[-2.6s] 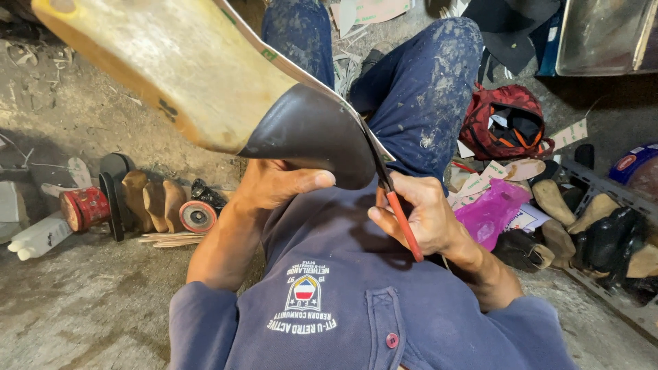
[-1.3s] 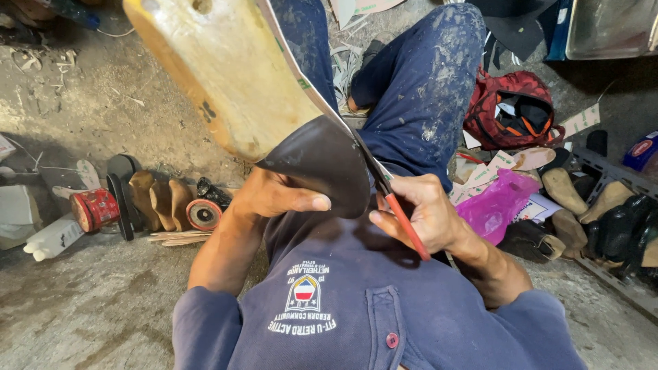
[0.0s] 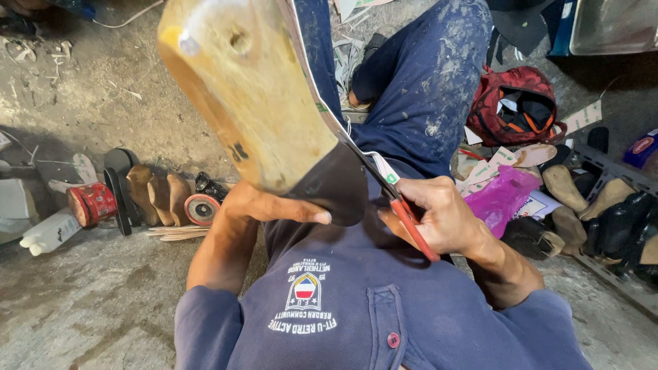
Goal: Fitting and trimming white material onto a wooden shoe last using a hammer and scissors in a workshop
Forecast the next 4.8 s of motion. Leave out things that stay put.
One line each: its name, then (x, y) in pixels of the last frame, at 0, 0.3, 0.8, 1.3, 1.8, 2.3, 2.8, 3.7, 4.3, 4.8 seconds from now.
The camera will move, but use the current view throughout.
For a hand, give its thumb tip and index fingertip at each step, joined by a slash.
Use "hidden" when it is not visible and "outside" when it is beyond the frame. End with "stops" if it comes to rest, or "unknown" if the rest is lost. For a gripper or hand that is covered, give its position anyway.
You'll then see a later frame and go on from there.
wooden shoe last with dark toe and white insole: (276, 108) (294, 107) (304, 110) (308, 114) (321, 122) (331, 125) (332, 127) (350, 137) (359, 138) (362, 134)
red-handled scissors: (394, 197) (391, 196) (393, 193) (395, 195) (400, 192) (402, 190) (408, 206) (404, 174) (401, 153) (403, 150)
left hand: (330, 220)/(346, 197) (250, 130)/(265, 75) (281, 128)/(299, 64) (281, 125)/(298, 62) (294, 122)/(313, 72) (306, 130)/(324, 79) (305, 129)/(331, 83) (324, 136)/(344, 91) (339, 138)/(348, 85) (354, 149)/(357, 85)
right hand: (384, 212)/(409, 217) (381, 217)/(400, 223) (383, 215)/(399, 221) (387, 215)/(408, 224) (387, 212)/(408, 219) (387, 210)/(408, 215) (379, 205)/(402, 209) (384, 195)/(403, 200) (380, 167)/(402, 179) (380, 160)/(400, 177)

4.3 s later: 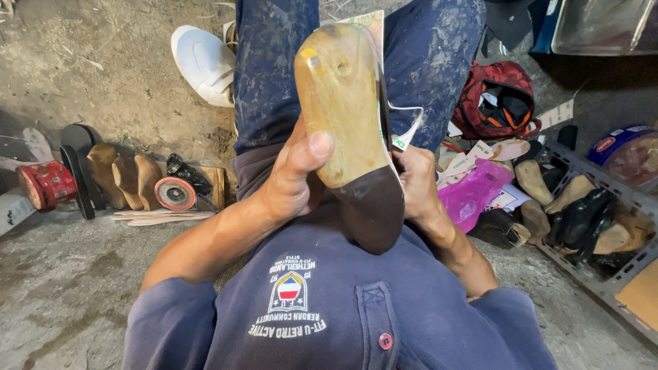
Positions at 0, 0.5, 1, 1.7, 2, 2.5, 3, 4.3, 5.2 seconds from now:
wooden shoe last with dark toe and white insole: (352, 136) (356, 133) (371, 142) (340, 122) (299, 88) (300, 76) (306, 73) (331, 136) (345, 177)
red-handled scissors: (391, 149) (392, 147) (403, 134) (436, 90) (448, 85) (452, 83) (413, 117) (375, 138) (393, 149)
left hand: (331, 136)/(342, 77) (348, 149)/(352, 78) (361, 146)/(370, 95) (316, 133)/(315, 74) (264, 68)/(330, 60) (263, 53)/(328, 35) (283, 71)/(319, 36) (306, 156)/(341, 86) (308, 246)/(361, 115)
right hand: (369, 163)/(390, 176) (369, 156)/(388, 174) (367, 159)/(393, 165) (417, 105)/(436, 112) (423, 98)/(448, 98) (425, 102)/(451, 97) (384, 150)/(384, 127) (362, 173)/(355, 164) (366, 208)/(397, 159)

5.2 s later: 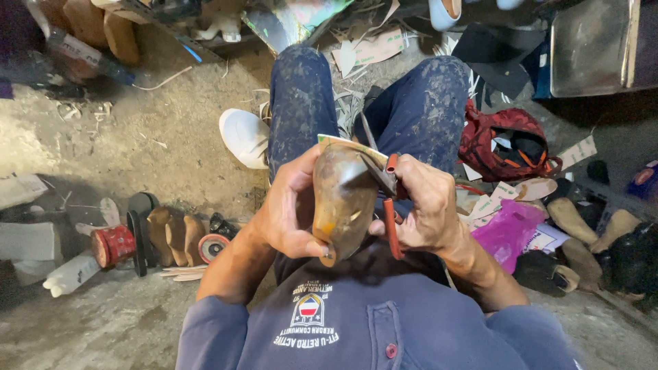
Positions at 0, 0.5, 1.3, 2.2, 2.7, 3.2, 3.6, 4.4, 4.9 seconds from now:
wooden shoe last with dark toe and white insole: (344, 200) (349, 211) (345, 227) (353, 230) (353, 148) (300, 110) (285, 116) (288, 135) (282, 139)
red-handled scissors: (388, 183) (395, 201) (408, 214) (428, 218) (454, 129) (437, 107) (380, 164) (386, 188) (385, 191)
left hand: (319, 251)/(354, 158) (334, 271)/(366, 179) (336, 279)/(366, 197) (347, 276)/(364, 207) (314, 191)/(279, 92) (303, 154)/(326, 114) (284, 147)/(304, 112) (296, 175)/(309, 130) (306, 172)/(309, 126)
right hand: (368, 230)/(394, 192) (378, 236)/(403, 200) (398, 253)/(424, 211) (434, 231)/(451, 216) (464, 160)/(437, 132) (411, 136)/(420, 140) (361, 198)/(381, 174) (365, 207)/(393, 204) (366, 209)/(394, 203)

